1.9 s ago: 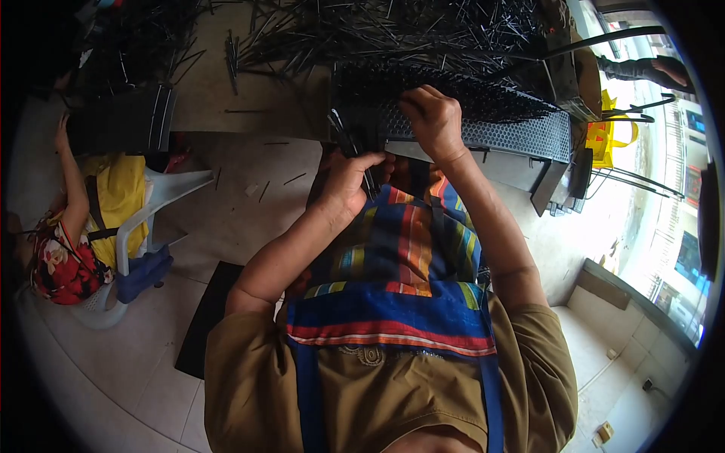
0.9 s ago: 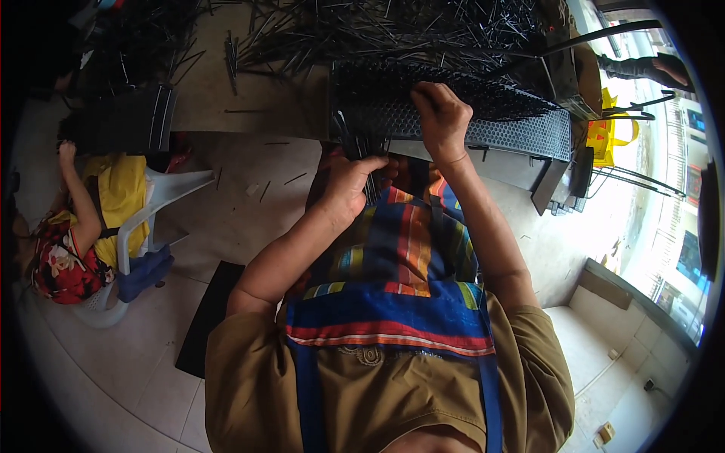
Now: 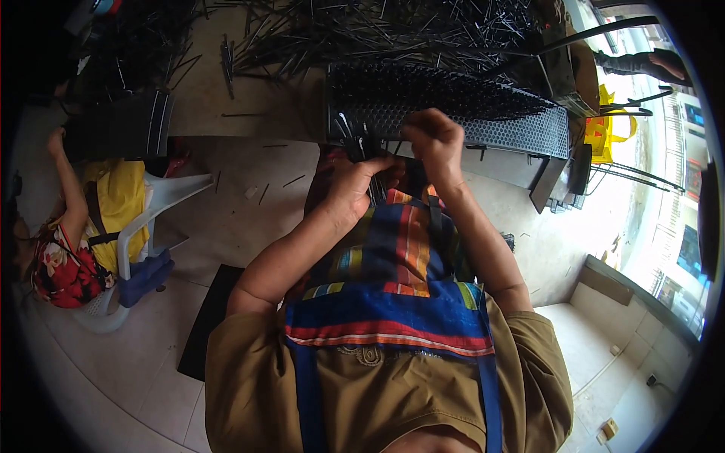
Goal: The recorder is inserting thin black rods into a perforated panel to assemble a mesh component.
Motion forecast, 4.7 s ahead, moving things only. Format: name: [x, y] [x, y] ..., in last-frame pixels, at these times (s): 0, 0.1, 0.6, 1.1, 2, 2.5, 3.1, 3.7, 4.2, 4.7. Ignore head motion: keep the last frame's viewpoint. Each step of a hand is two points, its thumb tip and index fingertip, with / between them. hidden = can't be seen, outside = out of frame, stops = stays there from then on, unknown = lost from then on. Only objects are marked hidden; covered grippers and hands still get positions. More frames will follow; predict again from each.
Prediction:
bundle of thin black rods: [364, 153] [360, 155] [361, 153] [360, 153] [362, 153] [354, 154] [340, 154] [327, 160] stops
left hand: [391, 157]/[392, 151] [387, 160]/[385, 149] [384, 158]/[387, 153] [386, 157]/[388, 149] [381, 161]/[382, 155] [377, 157]/[380, 153] [368, 156]/[369, 149] [347, 162]/[351, 159] stops
right hand: [407, 129]/[409, 124] [420, 120]/[424, 116] [421, 96]/[421, 91] [416, 104]/[417, 93] [430, 91]/[432, 89] [416, 98]/[417, 92] [385, 135]/[387, 127] [359, 93]/[360, 87] [352, 128]/[353, 120] [344, 91]/[347, 85]

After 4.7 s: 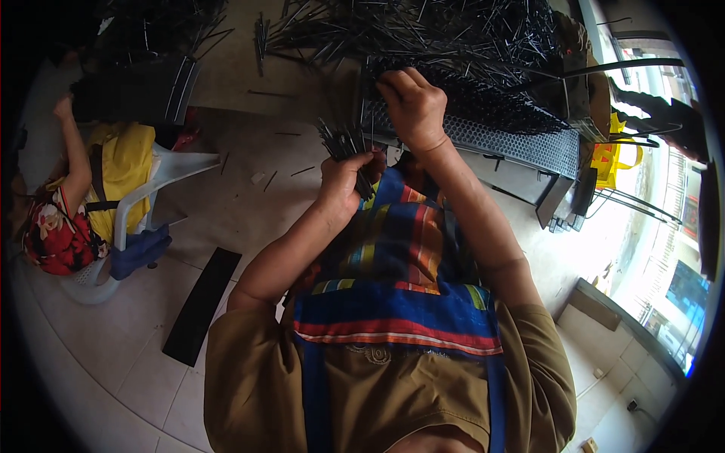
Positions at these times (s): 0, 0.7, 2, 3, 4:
right hand: [384, 85]/[387, 79] [385, 102]/[387, 91] [406, 90]/[406, 83] [390, 90]/[392, 87] [394, 96]/[395, 89]

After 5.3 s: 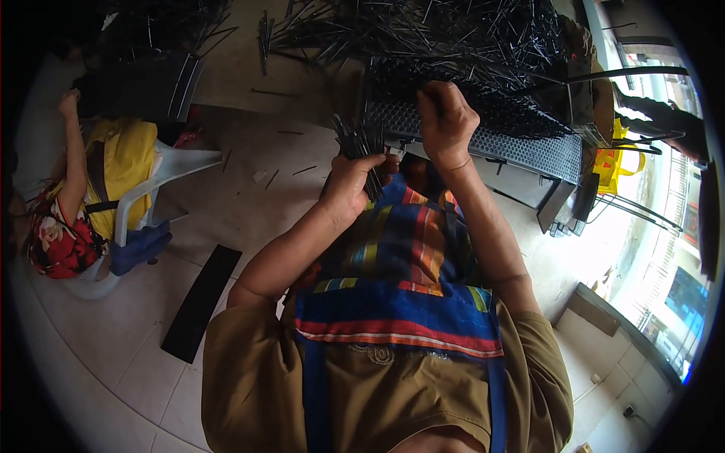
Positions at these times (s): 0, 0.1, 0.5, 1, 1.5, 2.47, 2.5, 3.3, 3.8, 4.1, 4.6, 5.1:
bundle of thin black rods: [361, 152] [363, 151] [366, 152] [364, 149] [365, 151] [369, 150] [370, 150] [373, 146] [375, 149] stops
left hand: [384, 156]/[386, 150] [384, 155]/[387, 150] [387, 152]/[390, 149] [393, 152]/[395, 146] [387, 154]/[390, 150] [393, 156]/[393, 149] [393, 156]/[393, 148] [401, 149]/[403, 142] [397, 157]/[395, 150] [398, 156]/[396, 150] [405, 153]/[407, 148] [400, 160]/[400, 153]
right hand: [424, 92]/[426, 88] [421, 93]/[422, 88] [398, 96]/[396, 93] [407, 127]/[409, 120] [414, 99]/[417, 95] [439, 96]/[443, 93] [436, 96]/[440, 92] [413, 132]/[413, 127] [441, 97]/[444, 95] [434, 100]/[436, 94] [413, 134]/[416, 124] [447, 96]/[451, 92]

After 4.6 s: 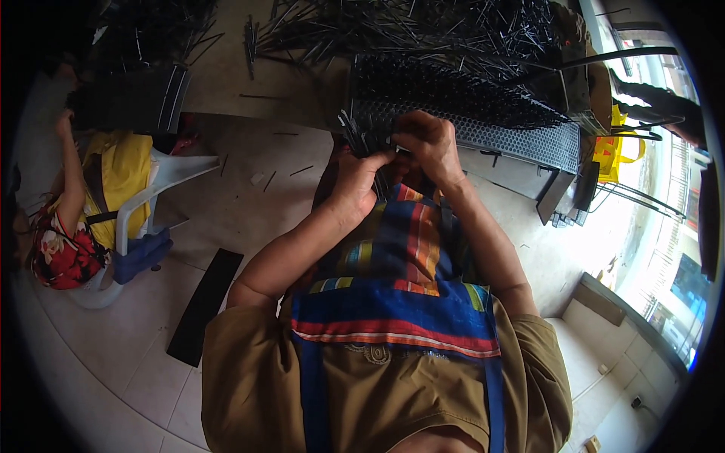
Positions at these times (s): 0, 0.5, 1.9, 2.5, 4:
right hand: [401, 130]/[404, 120] [434, 90]/[438, 85] [436, 110]/[441, 105] [435, 99]/[437, 95] [423, 113]/[427, 108]

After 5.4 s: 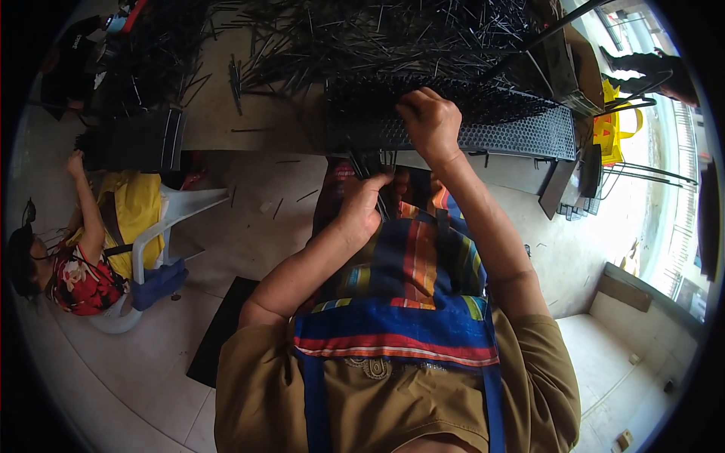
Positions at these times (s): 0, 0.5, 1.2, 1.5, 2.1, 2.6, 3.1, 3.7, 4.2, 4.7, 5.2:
bundle of thin black rods: [368, 168] [370, 168] [372, 167] [374, 168] [378, 167] [375, 165] [372, 166] [382, 168] stops
right hand: [402, 107]/[405, 103] [406, 145]/[407, 136] [417, 104]/[421, 100] [410, 118]/[412, 113] [409, 105]/[411, 99] [412, 143]/[412, 134] [431, 133]/[433, 128] [416, 114]/[416, 106] [440, 114]/[445, 111] [438, 105]/[441, 103] [425, 106]/[428, 101]

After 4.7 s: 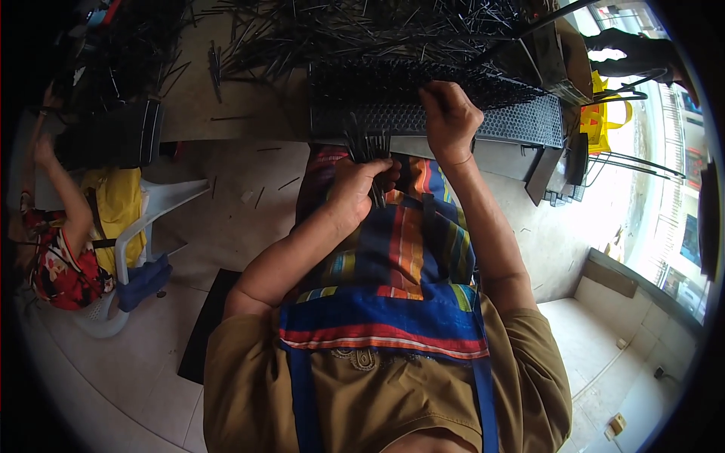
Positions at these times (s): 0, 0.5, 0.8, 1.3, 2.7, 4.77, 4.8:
bundle of thin black rods: [368, 151] [367, 155] [361, 155] [336, 155] [317, 161] stops
left hand: [388, 161]/[392, 161] [387, 163]/[389, 162] [383, 162]/[385, 159] [361, 158]/[361, 148] [336, 165]/[332, 157] [337, 158]/[339, 151] [337, 158]/[340, 152]
right hand: [426, 89]/[430, 87] [412, 90]/[416, 85] [417, 98]/[420, 91] [373, 138]/[375, 124] [330, 100]/[330, 94] stops

